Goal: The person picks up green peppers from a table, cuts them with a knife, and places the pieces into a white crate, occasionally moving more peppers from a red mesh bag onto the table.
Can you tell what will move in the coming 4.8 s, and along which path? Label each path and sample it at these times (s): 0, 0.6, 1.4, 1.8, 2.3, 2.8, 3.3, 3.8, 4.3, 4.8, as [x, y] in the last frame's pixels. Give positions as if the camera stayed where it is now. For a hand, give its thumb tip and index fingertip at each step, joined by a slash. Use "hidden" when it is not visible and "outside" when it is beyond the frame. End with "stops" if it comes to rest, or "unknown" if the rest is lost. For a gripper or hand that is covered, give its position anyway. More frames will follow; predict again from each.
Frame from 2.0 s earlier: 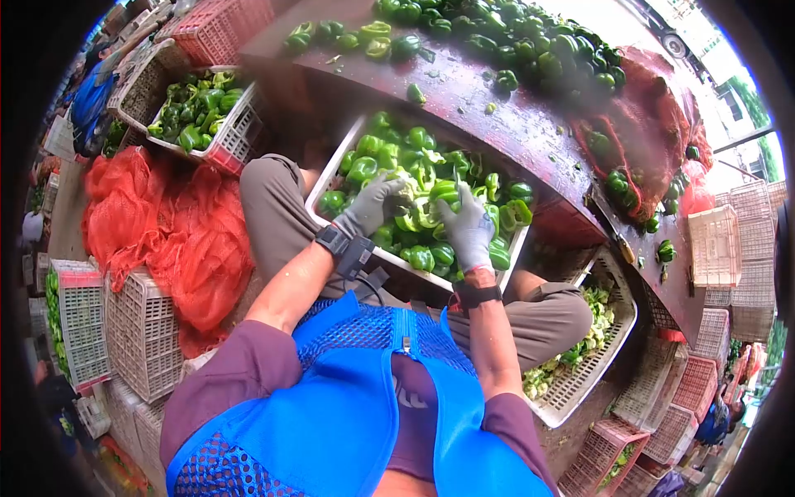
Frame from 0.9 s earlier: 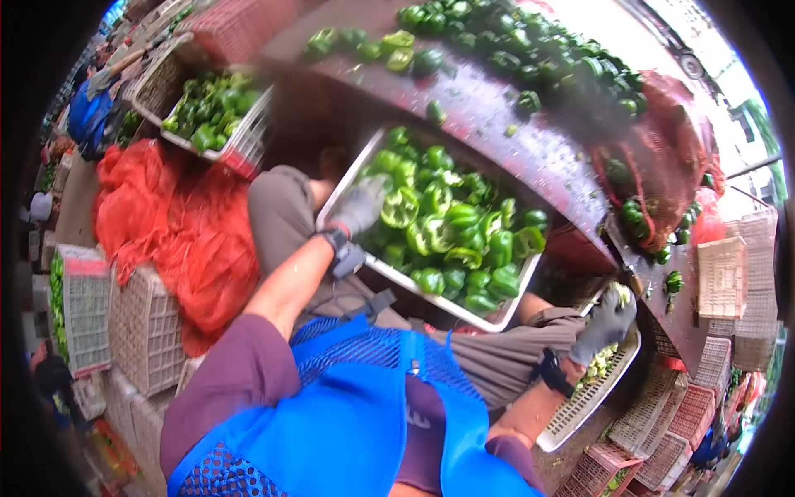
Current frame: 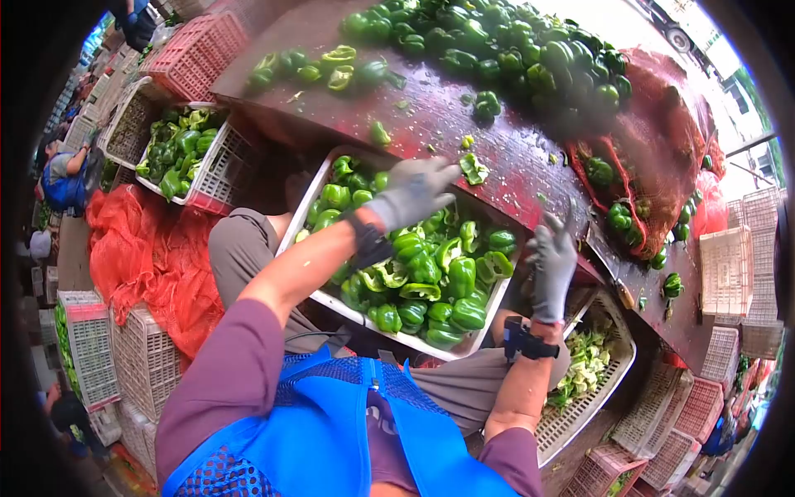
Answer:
small knife: [570, 216] [559, 215] [457, 195] [361, 230] [365, 250] [370, 228] [364, 167] [361, 117] [359, 78] [317, 120]
dark green bell pepper: [371, 75] [371, 75] [391, 96] [366, 209] [367, 225] [372, 203] [347, 165] [324, 151] [316, 107] [321, 134]
left hand: [449, 195]/[453, 170] [442, 195]/[455, 173] [389, 76]/[396, 87] [340, 192]/[363, 194] [337, 214]/[362, 209] [338, 196]/[366, 196] [319, 153]/[343, 159] [292, 144]/[309, 137] [306, 93]/[321, 83] [320, 136]/[339, 132]
right hand: [544, 229]/[546, 216] [528, 225]/[535, 211] [452, 231]/[468, 190] [380, 255]/[387, 201] [382, 269]/[386, 214] [391, 240]/[397, 191] [363, 183]/[372, 134] [313, 165]/[316, 133] [348, 93]/[348, 90] [325, 137]/[325, 122]

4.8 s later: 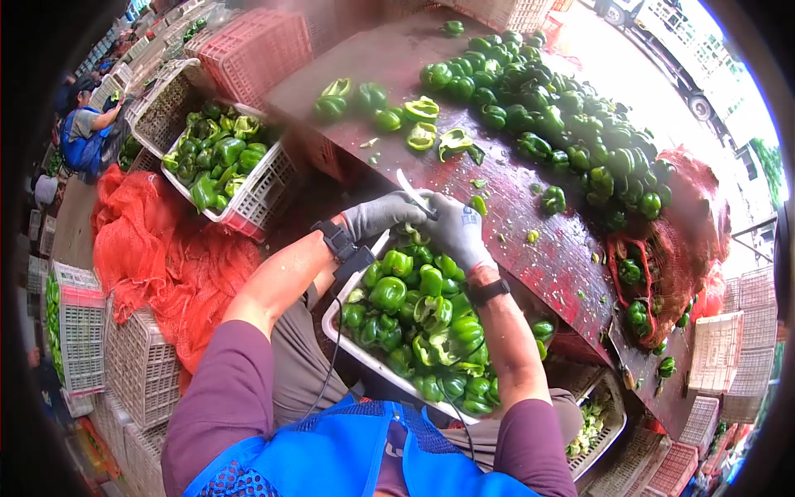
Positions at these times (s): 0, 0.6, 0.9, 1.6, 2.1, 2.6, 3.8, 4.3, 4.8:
small knife: [415, 195] [587, 216] [622, 355] [532, 219] [505, 238] hidden [537, 293] [530, 300] [536, 306]
torn green pepper half: [456, 144] [456, 144] [456, 144] [490, 198] [483, 243] [462, 210] hidden hidden hidden
large green bell pepper: hidden hidden hidden hidden hidden hidden hidden [535, 97] [498, 243]
left hand: [426, 221]/[440, 218] [411, 137]/[409, 113] [446, 119]/[454, 99] [484, 185]/[476, 176] [480, 241]/[481, 229] [466, 200]/[469, 205] [542, 100]/[547, 86] [546, 103]/[533, 90] [481, 212]/[506, 221]
right hand: [423, 218]/[422, 199] [557, 239]/[556, 232] [619, 376]/[623, 378] [508, 229]/[506, 228] [484, 259]/[486, 260] [568, 339]/[562, 328] [537, 305]/[542, 290] [533, 319]/[539, 299] [523, 306]/[553, 268]

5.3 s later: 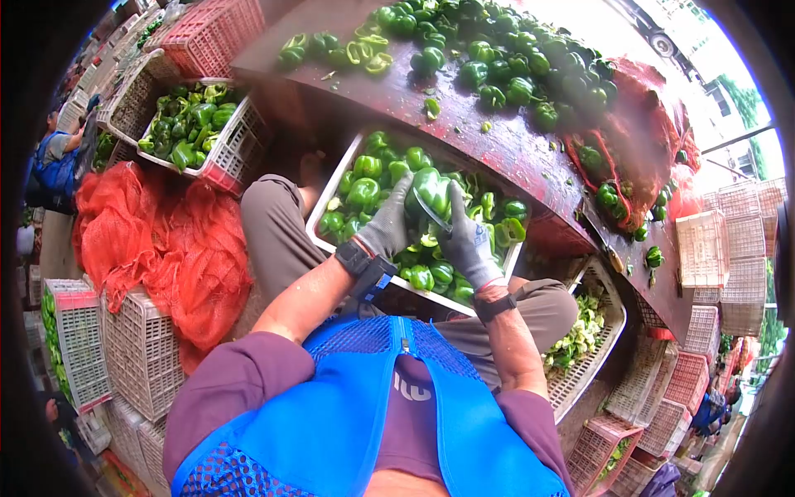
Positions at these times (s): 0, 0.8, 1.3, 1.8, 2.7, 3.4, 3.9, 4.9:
small knife: [432, 212] [418, 222] [420, 216] [421, 209] [401, 235] [432, 185] [459, 184] [504, 184]
large green bell pepper: [430, 194] [414, 204] [402, 214] [386, 211] [403, 215] [396, 199] [411, 218] [411, 218]
left hand: [411, 170]/[436, 177] [399, 190]/[426, 200] [386, 203]/[404, 224] [374, 199]/[395, 204] [398, 204]/[415, 203] [385, 183]/[395, 178] [363, 217]/[349, 193] [439, 57]/[426, 45]
right hand: [444, 228]/[457, 180] [428, 224]/[443, 188] [409, 238]/[411, 221] [417, 237]/[418, 239] [413, 243]/[412, 217] [415, 206]/[408, 204] [593, 313]/[601, 306] [503, 201]/[508, 186]

